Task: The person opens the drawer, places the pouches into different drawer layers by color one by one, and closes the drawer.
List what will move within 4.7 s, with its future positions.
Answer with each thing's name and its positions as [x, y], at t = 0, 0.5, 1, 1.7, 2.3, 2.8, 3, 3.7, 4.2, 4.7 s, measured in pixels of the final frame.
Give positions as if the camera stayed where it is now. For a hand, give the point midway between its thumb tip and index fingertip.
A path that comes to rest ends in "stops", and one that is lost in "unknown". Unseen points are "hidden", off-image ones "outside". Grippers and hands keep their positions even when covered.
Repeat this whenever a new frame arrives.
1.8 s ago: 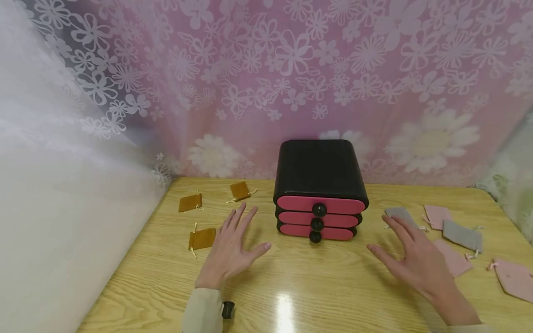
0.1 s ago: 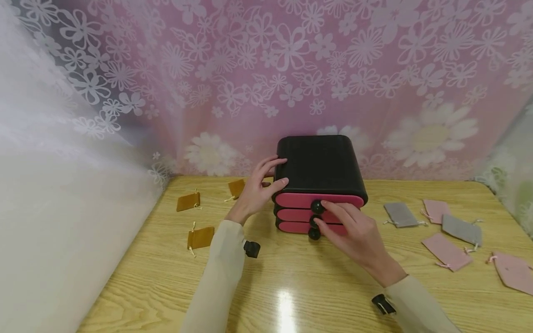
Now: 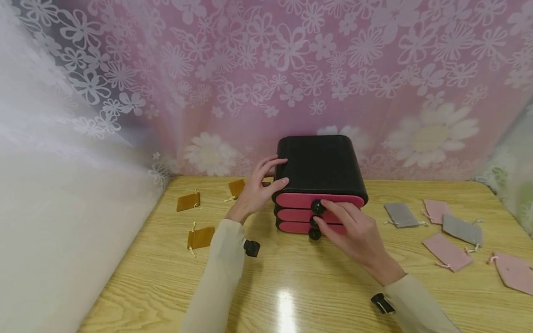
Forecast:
pink drawer with black knob: [319, 201] [319, 201] [319, 203] [320, 206] [321, 210] [322, 211] [322, 213] [322, 217] stops
right hand: [324, 213] [321, 210] [322, 213] [321, 220] [323, 227] [324, 234] [324, 237] [323, 245] [324, 249] [329, 250]

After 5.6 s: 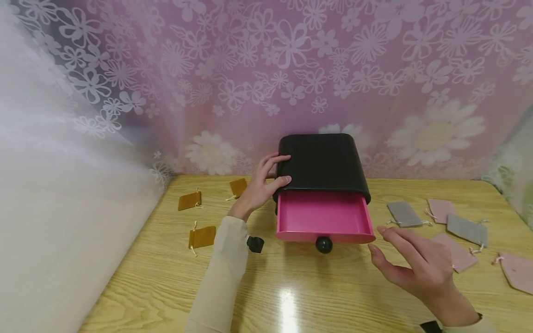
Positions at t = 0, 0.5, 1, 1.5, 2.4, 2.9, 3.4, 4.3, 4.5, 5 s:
gray drawstring pouch: [466, 229] [466, 229] [466, 229] [466, 229] [463, 229] [462, 228] [461, 228] [460, 220] [459, 216] [452, 218]
right hand: [382, 240] [414, 231] [436, 235] [450, 232] [472, 229] [473, 232] [471, 233] [477, 219] [479, 214] [469, 215]

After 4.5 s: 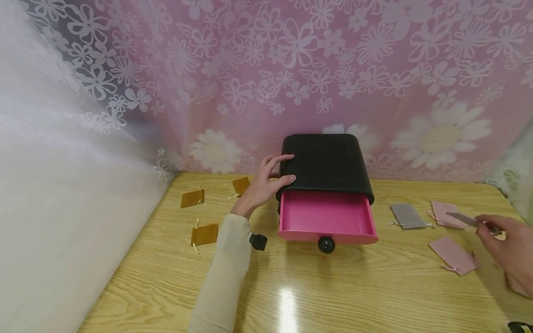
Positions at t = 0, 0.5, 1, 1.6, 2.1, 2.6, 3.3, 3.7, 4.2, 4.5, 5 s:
gray drawstring pouch: [465, 219] [457, 221] [439, 217] [417, 214] [401, 209] [382, 196] [340, 201] [328, 211] [326, 213] stops
right hand: [484, 218] [474, 218] [459, 210] [438, 209] [420, 204] [404, 194] [355, 196] [338, 205] [328, 206] [331, 205] [346, 202]

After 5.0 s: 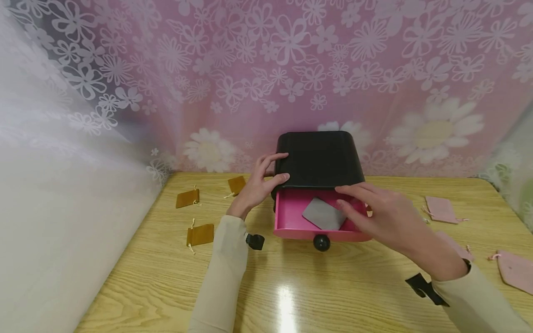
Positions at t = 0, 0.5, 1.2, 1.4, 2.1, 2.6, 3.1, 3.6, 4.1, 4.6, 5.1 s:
gray drawstring pouch: [399, 213] [399, 213] [399, 213] [399, 213] [399, 213] [399, 213] [398, 213] [401, 216] [403, 215] [404, 206] [398, 200]
right hand: [341, 199] [370, 194] [392, 192] [398, 193] [407, 203] [411, 210] [412, 215] [416, 216] [419, 216] [420, 208] [419, 200]

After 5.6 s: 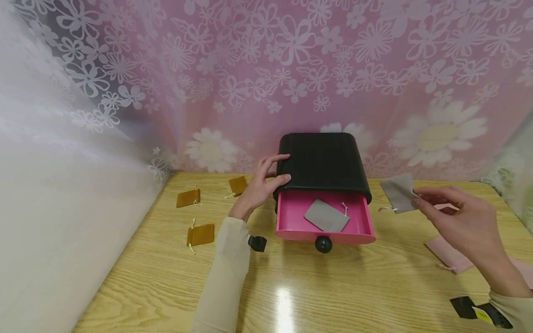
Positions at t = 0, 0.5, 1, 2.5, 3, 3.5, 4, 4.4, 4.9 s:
gray drawstring pouch: [400, 193] [394, 190] [370, 191] [321, 211] stops
right hand: [420, 195] [416, 194] [392, 197] [336, 209] [348, 208] [358, 217] [358, 239] [352, 248] [343, 252]

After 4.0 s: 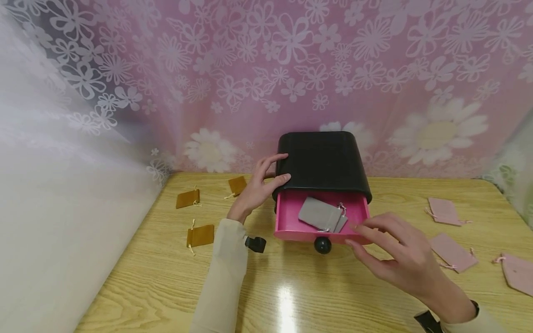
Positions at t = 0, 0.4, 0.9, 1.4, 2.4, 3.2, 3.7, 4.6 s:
pink drawer with black knob: [324, 232] [324, 232] [324, 232] [324, 232] [323, 231] [324, 223] [324, 215] [323, 205]
right hand: [358, 240] [351, 250] [342, 253] [335, 253] [331, 252] [331, 242] [330, 233] [329, 219]

